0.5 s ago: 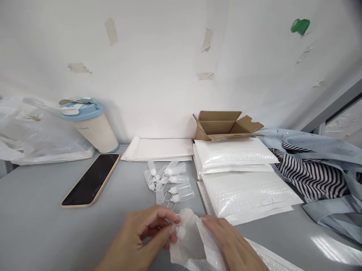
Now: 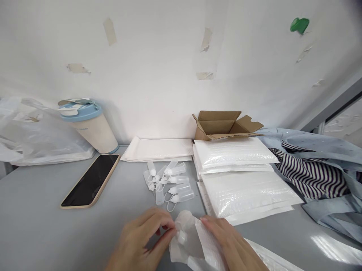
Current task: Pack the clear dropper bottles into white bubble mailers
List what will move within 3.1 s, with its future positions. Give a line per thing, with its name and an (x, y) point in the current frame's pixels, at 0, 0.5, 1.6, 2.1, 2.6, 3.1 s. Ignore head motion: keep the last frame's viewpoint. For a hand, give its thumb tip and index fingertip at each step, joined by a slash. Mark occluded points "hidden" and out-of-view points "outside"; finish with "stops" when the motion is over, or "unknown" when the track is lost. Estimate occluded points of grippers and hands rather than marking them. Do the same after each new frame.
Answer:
clear dropper bottle: (176, 170) (176, 170) (178, 227) (192, 251) hidden hidden
left hand: (173, 228)/(174, 235) (174, 227)/(181, 241) (156, 210)/(158, 219) (183, 253)/(189, 267) (174, 230)/(183, 233) (159, 211)/(172, 210)

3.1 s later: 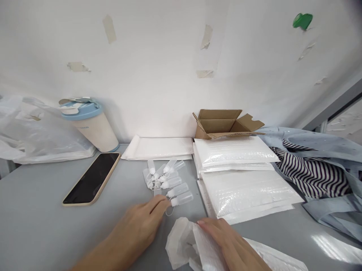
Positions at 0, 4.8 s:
white bubble mailer: (221, 253) (237, 251)
clear dropper bottle: (182, 199) (181, 208)
left hand: (159, 209)/(171, 208) (167, 253)/(188, 235)
right hand: outside/(197, 221) outside/(182, 247)

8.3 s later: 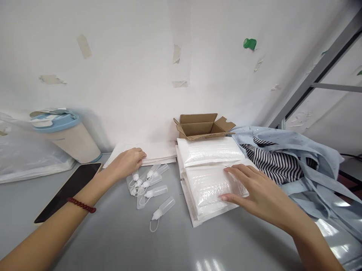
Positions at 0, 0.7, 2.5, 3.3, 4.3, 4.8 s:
white bubble mailer: (144, 153) (146, 152) (145, 250) (158, 240) (171, 245) (176, 240)
clear dropper bottle: (164, 208) (164, 208) (164, 208) (164, 208) (159, 207) (128, 209)

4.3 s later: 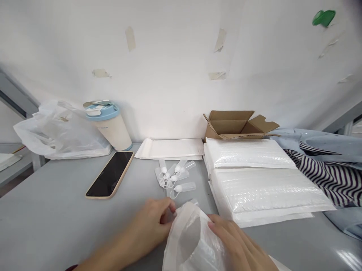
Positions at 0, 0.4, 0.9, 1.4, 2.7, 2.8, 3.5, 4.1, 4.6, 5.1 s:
white bubble mailer: (209, 248) (214, 244) (222, 253) (219, 254) (220, 253) (220, 253) (221, 258) (219, 258) stops
clear dropper bottle: (189, 204) (167, 202) (180, 223) hidden hidden hidden hidden hidden hidden hidden
clear dropper bottle: (186, 187) (186, 187) (186, 187) (186, 187) (182, 234) (182, 235) hidden hidden hidden hidden
clear dropper bottle: (181, 175) (181, 175) (181, 175) (181, 175) (181, 175) (181, 175) (181, 175) (181, 175) (177, 195) (185, 234)
left hand: (177, 220)/(174, 223) (152, 201)/(145, 217) (171, 220)/(162, 236) (175, 207)/(179, 207) (174, 216)/(180, 227) (174, 215)/(180, 227) (198, 253)/(208, 270) (167, 189)/(173, 183) (161, 183)/(165, 187) (178, 217)/(181, 232)
right hand: outside/(207, 222) (210, 270)/(208, 213) outside/(206, 219) (208, 269)/(204, 219) (207, 260)/(204, 219) (206, 261)/(204, 219) (208, 266)/(201, 225) (205, 268)/(200, 224) (208, 262)/(203, 222) (207, 260)/(203, 219)

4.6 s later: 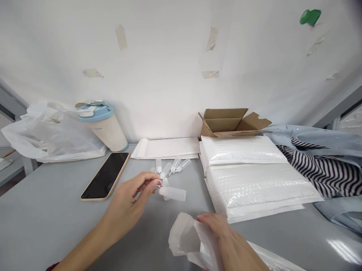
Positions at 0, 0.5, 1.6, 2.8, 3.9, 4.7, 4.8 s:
white bubble mailer: (215, 251) (214, 249) (214, 252) (209, 254) (196, 235) (191, 240) (192, 240)
clear dropper bottle: (173, 193) (181, 231) hidden hidden hidden hidden hidden
left hand: (157, 182)/(161, 186) (174, 214)/(177, 229) (191, 234)/(190, 252) unknown
right hand: (204, 257)/(198, 218) (203, 255)/(198, 216) (199, 258)/(195, 218) (201, 253)/(190, 226) (192, 253)/(183, 231) (190, 262)/(184, 229) (191, 259)/(184, 230)

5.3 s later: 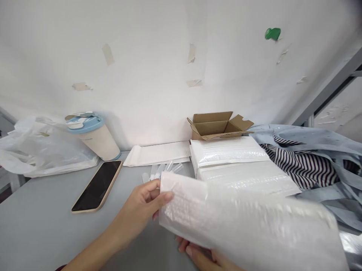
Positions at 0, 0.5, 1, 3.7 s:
white bubble mailer: (246, 226) (248, 173) stops
white bubble mailer: (157, 154) (157, 154) (157, 154) (176, 237)
left hand: (175, 190)/(172, 200) (213, 173)/(207, 180) (160, 157)/(157, 161) (164, 218)/(171, 219)
right hand: (184, 251)/(179, 244) (191, 264)/(182, 246) (190, 270)/(181, 246) (183, 265)/(178, 226)

